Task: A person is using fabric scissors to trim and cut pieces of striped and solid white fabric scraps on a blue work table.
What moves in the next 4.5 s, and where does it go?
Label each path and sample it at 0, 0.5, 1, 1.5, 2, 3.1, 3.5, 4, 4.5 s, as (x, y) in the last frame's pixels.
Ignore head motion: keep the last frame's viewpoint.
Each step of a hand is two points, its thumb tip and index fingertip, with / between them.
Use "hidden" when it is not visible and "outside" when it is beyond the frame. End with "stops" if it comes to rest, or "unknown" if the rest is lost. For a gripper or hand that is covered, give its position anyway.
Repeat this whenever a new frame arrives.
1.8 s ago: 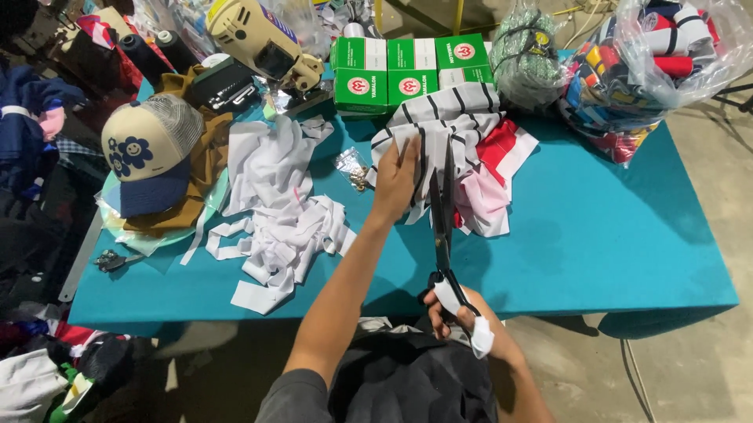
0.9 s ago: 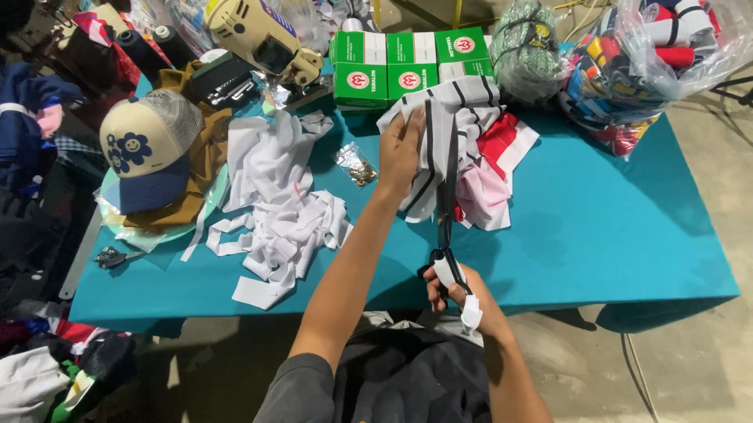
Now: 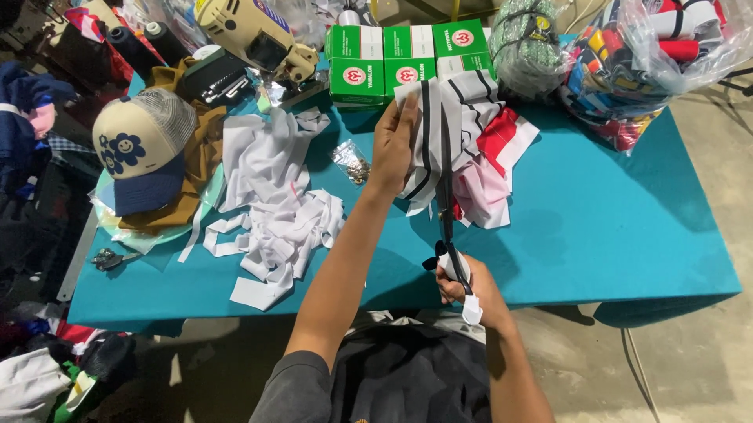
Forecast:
large black fabric scissors: (446, 214) (444, 217) (449, 222) (447, 218) (446, 217) (490, 248) (471, 265) (453, 259) (446, 225)
white fabric with black stripes: (442, 129) (437, 131) (440, 133) (441, 133) (435, 135) (450, 88) (437, 136) stops
left hand: (411, 100)/(422, 81) (400, 109)/(411, 87) (408, 117)/(416, 95) (413, 125)/(423, 101) (412, 126)/(408, 92) (456, 65)/(466, 67) (429, 118)/(441, 118) (430, 132)/(441, 130) (411, 129)/(429, 116)
right hand: (439, 285)/(435, 276) (431, 282)/(440, 282) (447, 297)/(434, 287) (436, 290)/(436, 283) (432, 281)/(436, 285) (508, 325)/(469, 305) (490, 328)/(458, 323) (469, 327)/(443, 322) (438, 292)/(432, 284)

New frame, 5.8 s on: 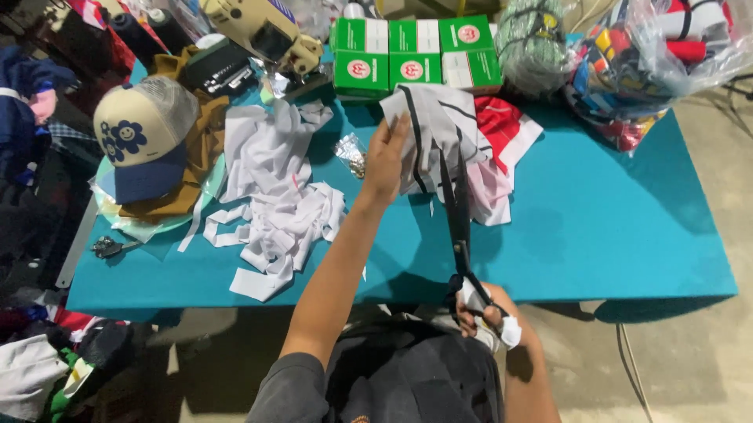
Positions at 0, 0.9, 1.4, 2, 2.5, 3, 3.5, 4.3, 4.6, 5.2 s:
large black fabric scissors: (460, 247) (469, 209) (471, 210) (474, 214) (492, 250) (448, 263) (439, 232) (440, 220) (438, 221) (441, 226)
white fabric with black stripes: (433, 134) (428, 146) (431, 150) (432, 148) (414, 135) (419, 150) stops
left hand: (406, 117)/(413, 98) (409, 156)/(415, 153) (407, 161)/(399, 163) (410, 130)/(413, 137) (416, 96)/(428, 95) (421, 123)/(420, 145) (417, 139)/(433, 142) (416, 148)/(440, 147) (416, 142)/(441, 145) (422, 152)/(442, 139)
right hand: (484, 309)/(458, 310) (504, 243)/(457, 257) (506, 245)/(462, 261) (513, 263)/(464, 270) (528, 343)/(477, 314) (477, 344)/(442, 324) (441, 311)/(428, 293) (434, 292)/(429, 282) (430, 288)/(427, 283) (433, 304)/(424, 287)

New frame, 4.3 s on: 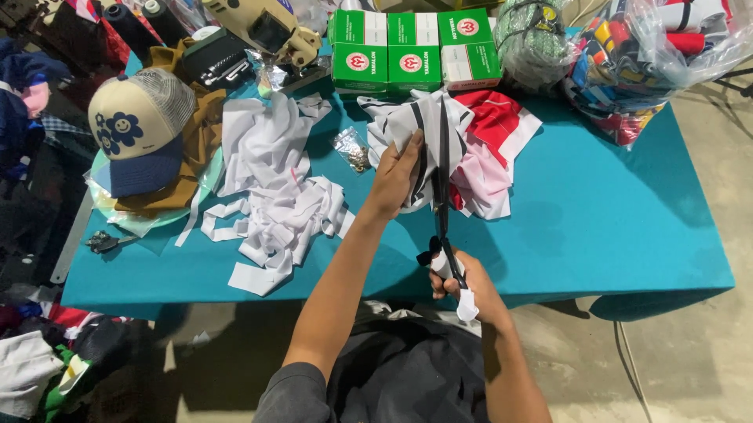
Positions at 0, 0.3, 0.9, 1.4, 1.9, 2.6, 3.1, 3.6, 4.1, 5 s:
large black fabric scissors: (441, 211) (439, 212) (442, 218) (442, 218) (442, 221) (447, 217) (446, 220) (449, 218) (445, 220) (518, 197)
white fabric with black stripes: (421, 139) (420, 140) (424, 141) (424, 140) (423, 143) (427, 144) (426, 145) (427, 144) (426, 142) (465, 61)
left hand: (418, 137)/(442, 136) (419, 131)/(443, 135) (424, 141)/(444, 128) (421, 145)/(437, 126) (419, 143)/(438, 126) (427, 154)/(451, 147) (430, 154)/(458, 160) (438, 146)/(456, 170) (431, 150)/(444, 174) outside
right hand: (436, 283)/(431, 274) (432, 280)/(428, 275) (435, 295)/(425, 279) (435, 287)/(429, 276) (434, 283)/(434, 284) (445, 287)/(430, 277) (442, 288)/(423, 280) (443, 284)/(438, 284) (444, 282)/(430, 286) (535, 245)/(492, 248)

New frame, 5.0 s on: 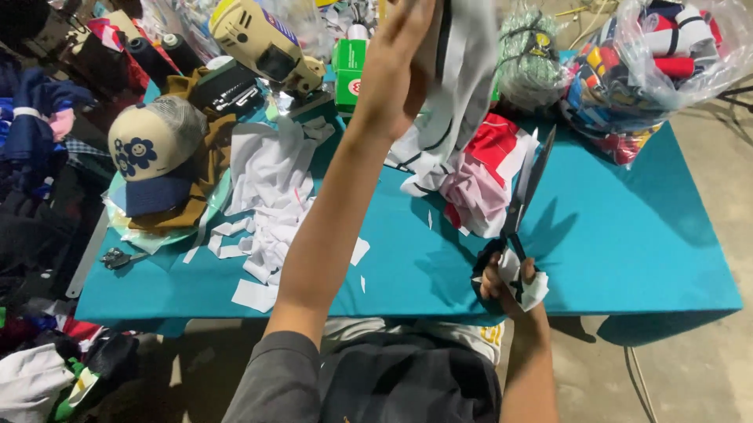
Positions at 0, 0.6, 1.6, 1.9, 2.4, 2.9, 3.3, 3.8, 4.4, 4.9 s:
large black fabric scissors: (514, 214) (489, 231) (438, 243) (432, 249) (430, 253) (437, 243) stops
white fabric with black stripes: (451, 88) (432, 158) (429, 158) (424, 161) stops
left hand: (425, 11)/outside (420, 160)/(421, 153) (411, 174)/(405, 165) (398, 172)/(382, 200) (386, 162)/(407, 167) (391, 161)/(401, 149) (391, 154)/(404, 133) (384, 157)/(397, 136) (390, 156)/(402, 138) (388, 157)/(405, 145)
right hand: (531, 262)/(489, 264) (523, 293)/(473, 289) (452, 317)/(426, 304) (447, 320)/(424, 311) (444, 329)/(420, 314) (448, 318)/(423, 304) (439, 314)/(427, 302) (438, 314)/(423, 299) (435, 311)/(426, 300) (429, 308)/(425, 302)

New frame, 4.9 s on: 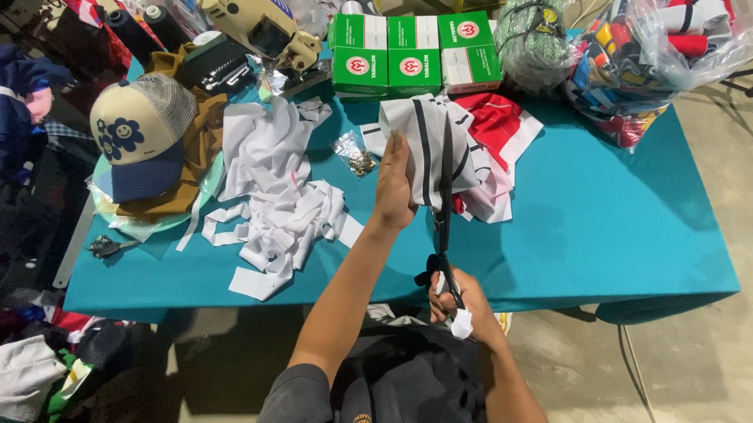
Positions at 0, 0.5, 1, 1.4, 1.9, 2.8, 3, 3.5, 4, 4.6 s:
large black fabric scissors: (441, 227) (453, 223) (454, 225) (455, 222) (457, 222) (486, 245) (498, 256) (510, 194) (506, 197) (478, 238)
white fabric with black stripes: (429, 146) (431, 148) (433, 149) (434, 150) (434, 152) (432, 161) (431, 158) (435, 165) (437, 158) (438, 148)
left hand: (393, 140)/(411, 127) (417, 151)/(432, 132) (423, 154)/(440, 133) (422, 159)/(437, 141) (426, 167)/(445, 148) (397, 148)/(413, 152) (411, 153)/(410, 177) (451, 151)/(435, 164) (448, 123)/(418, 137) (429, 92)/(440, 86)
right hand: (436, 296)/(431, 290) (449, 295)/(435, 283) (451, 310)/(430, 285) (453, 296)/(440, 288) (457, 298)/(439, 287) (517, 309)/(495, 313) (537, 320)/(527, 324) (554, 233)/(501, 244) (550, 235)/(499, 246) (518, 304)/(474, 297)

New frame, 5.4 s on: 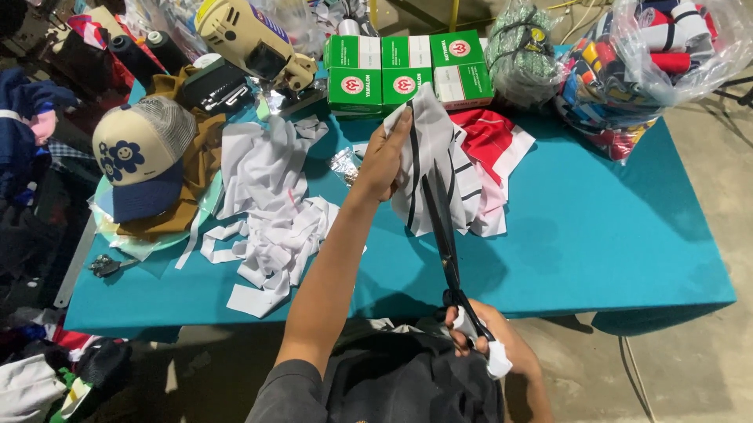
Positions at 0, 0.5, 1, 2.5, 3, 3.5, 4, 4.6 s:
large black fabric scissors: (449, 261) (443, 238) (442, 231) (446, 235) (445, 233) (450, 229) (446, 227) (451, 216)
left hand: (408, 113)/(423, 111) (414, 135)/(434, 137) (410, 139)/(418, 124) (424, 162)/(445, 156) (425, 157)/(447, 144) (433, 171)/(452, 161) (428, 169)/(449, 161) (421, 174)/(440, 168)
right hand: (478, 338)/(446, 325) (459, 316)/(432, 296) (438, 302)/(431, 292) (447, 308)/(431, 293) (435, 298)/(434, 295) (445, 301)/(433, 288) (437, 292)/(434, 290) (440, 278)/(435, 282)

